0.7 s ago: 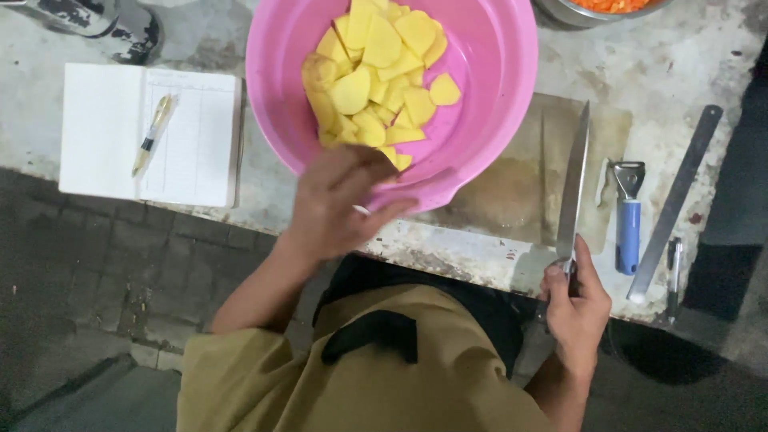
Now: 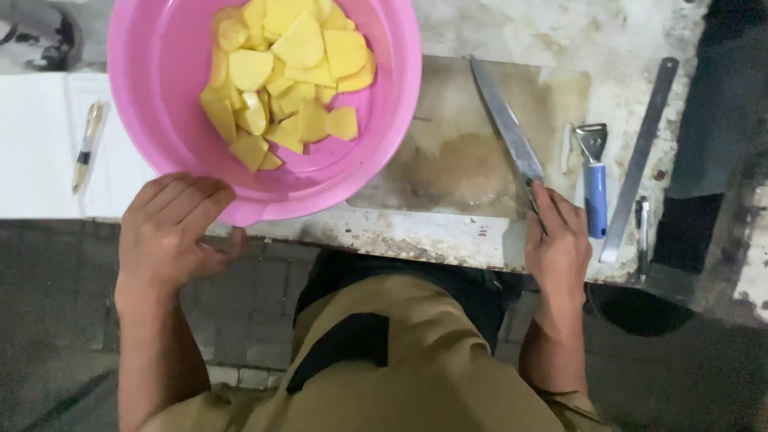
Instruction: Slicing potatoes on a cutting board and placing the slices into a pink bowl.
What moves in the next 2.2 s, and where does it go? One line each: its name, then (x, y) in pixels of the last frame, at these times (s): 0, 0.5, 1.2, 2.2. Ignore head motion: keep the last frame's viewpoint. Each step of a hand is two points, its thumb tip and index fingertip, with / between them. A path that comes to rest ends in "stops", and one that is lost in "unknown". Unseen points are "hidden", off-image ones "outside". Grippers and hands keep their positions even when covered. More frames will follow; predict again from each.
left hand: (229, 218)/(232, 195) (263, 215)/(253, 197) (261, 202)/(248, 223) (339, 107)/(349, 63)
right hand: (538, 214)/(536, 183) (531, 193)/(535, 170) (540, 193)/(548, 167) (544, 185)/(550, 161)

